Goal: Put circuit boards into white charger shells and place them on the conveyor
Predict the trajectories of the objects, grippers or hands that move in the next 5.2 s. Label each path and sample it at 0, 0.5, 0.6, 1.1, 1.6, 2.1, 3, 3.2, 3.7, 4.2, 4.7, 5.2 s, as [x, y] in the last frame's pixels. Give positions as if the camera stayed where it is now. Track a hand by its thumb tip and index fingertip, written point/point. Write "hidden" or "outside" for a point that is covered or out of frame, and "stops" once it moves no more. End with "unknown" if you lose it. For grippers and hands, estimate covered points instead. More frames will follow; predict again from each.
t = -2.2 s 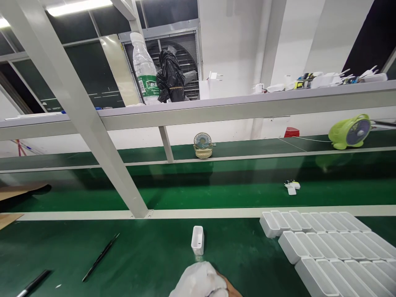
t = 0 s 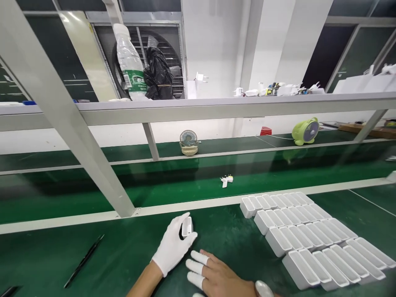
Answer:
white charger shell: [187, 226] [184, 225] [183, 225] [184, 225] [186, 225] [188, 228] [198, 243] [200, 246] [202, 252] [202, 255] stops
circuit board with white plug cap: [226, 181] [213, 183] [211, 182] [208, 191] [211, 214] [215, 253] [213, 249] [212, 250] [207, 255] [206, 257] [205, 258] [208, 255]
left hand: [190, 232]/[189, 213] [188, 229]/[184, 214] [188, 230]/[184, 214] [189, 231]/[185, 215] [194, 232]/[189, 215] [197, 239]/[188, 213] [203, 256]/[199, 223] [207, 260]/[201, 226] [210, 265]/[205, 232] [211, 268]/[206, 254] [210, 264]/[204, 256] [212, 260]/[204, 258]
right hand: outside/[191, 284] [206, 197]/[209, 191] [206, 191]/[209, 185] [205, 189]/[206, 186] unknown

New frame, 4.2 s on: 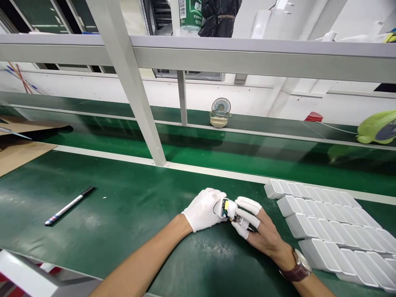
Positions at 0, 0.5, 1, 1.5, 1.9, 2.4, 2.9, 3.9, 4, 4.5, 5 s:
circuit board with white plug cap: [229, 210] [229, 210] [231, 209] [231, 208] [231, 209] [230, 209] [232, 210] [221, 198] [221, 197] [221, 198] [224, 191]
left hand: [228, 218]/[225, 208] [227, 215]/[223, 209] [229, 214]/[223, 210] [230, 212]/[222, 210] [228, 212]/[221, 208] [228, 212]/[221, 210] [229, 220]/[230, 208] [225, 204]/[225, 200] [226, 204]/[226, 201] [229, 207]/[226, 201] [200, 184]/[213, 179]
right hand: [239, 223]/[239, 211] [239, 222]/[236, 211] [240, 221]/[238, 209] [240, 222]/[239, 208] [240, 222]/[238, 209] [239, 222]/[236, 209] [242, 224]/[242, 204] [238, 219]/[231, 209] [237, 219]/[231, 209] [236, 218]/[228, 207] [235, 213]/[228, 204]

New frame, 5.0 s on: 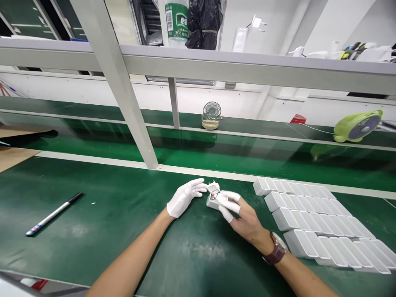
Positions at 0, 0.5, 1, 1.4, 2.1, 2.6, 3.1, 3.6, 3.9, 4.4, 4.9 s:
circuit board with white plug cap: [213, 191] [210, 199] [209, 199] [210, 202] [211, 202] [210, 201] [209, 200] [209, 201] [211, 200] [212, 196] [216, 192]
left hand: [191, 185]/[204, 179] [210, 205]/[214, 189] [216, 212]/[216, 205] [218, 213]/[216, 205] [218, 213]/[217, 205] [218, 212]/[217, 206] [217, 212]/[217, 206] [218, 212]/[215, 207] [218, 212]/[215, 205] [217, 216]/[216, 199] [220, 218]/[218, 191]
right hand: [224, 210]/[218, 202] [219, 215]/[214, 203] [222, 213]/[221, 201] [222, 213]/[221, 203] [222, 214]/[222, 203] [222, 214]/[218, 201] [222, 214]/[219, 200] [221, 214]/[214, 201] [221, 215]/[212, 202] [222, 212]/[216, 203] [227, 201]/[219, 198]

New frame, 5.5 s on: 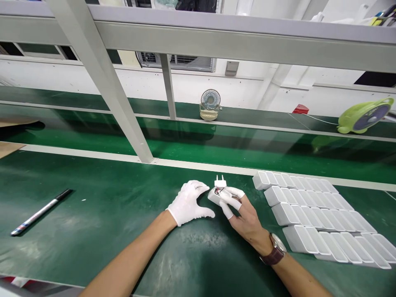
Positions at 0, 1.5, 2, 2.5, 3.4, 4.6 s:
white charger shell: [216, 197] [221, 222] hidden [218, 144] [167, 147] [167, 147]
circuit board with white plug cap: [220, 186] [206, 200] [190, 172] [175, 144] [159, 146] [159, 146]
left hand: [214, 217]/[210, 189] [217, 217]/[211, 208] [204, 180]/[197, 178] [186, 155]/[180, 149] [112, 194]/[110, 192] [102, 201]/[115, 190]
right hand: [224, 206]/[218, 196] [220, 223]/[211, 214] [204, 247]/[193, 238] [205, 247]/[197, 239] [216, 249]/[197, 247] [212, 252]/[200, 252]

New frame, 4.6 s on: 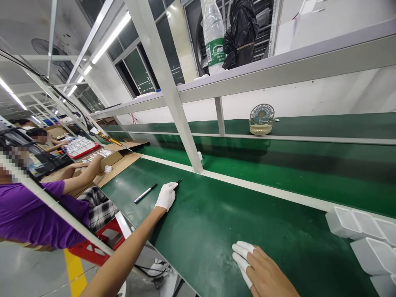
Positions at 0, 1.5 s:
left hand: [172, 191]/[178, 185] [181, 198]/[186, 195]

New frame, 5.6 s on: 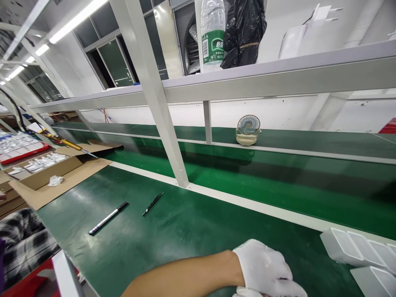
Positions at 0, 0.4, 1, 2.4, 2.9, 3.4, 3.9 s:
left hand: outside/[276, 291] outside/[280, 284] [289, 264]/[271, 271] [286, 252]/[293, 252] [288, 252]/[294, 252] [285, 252]/[289, 256] [285, 258]/[289, 261]

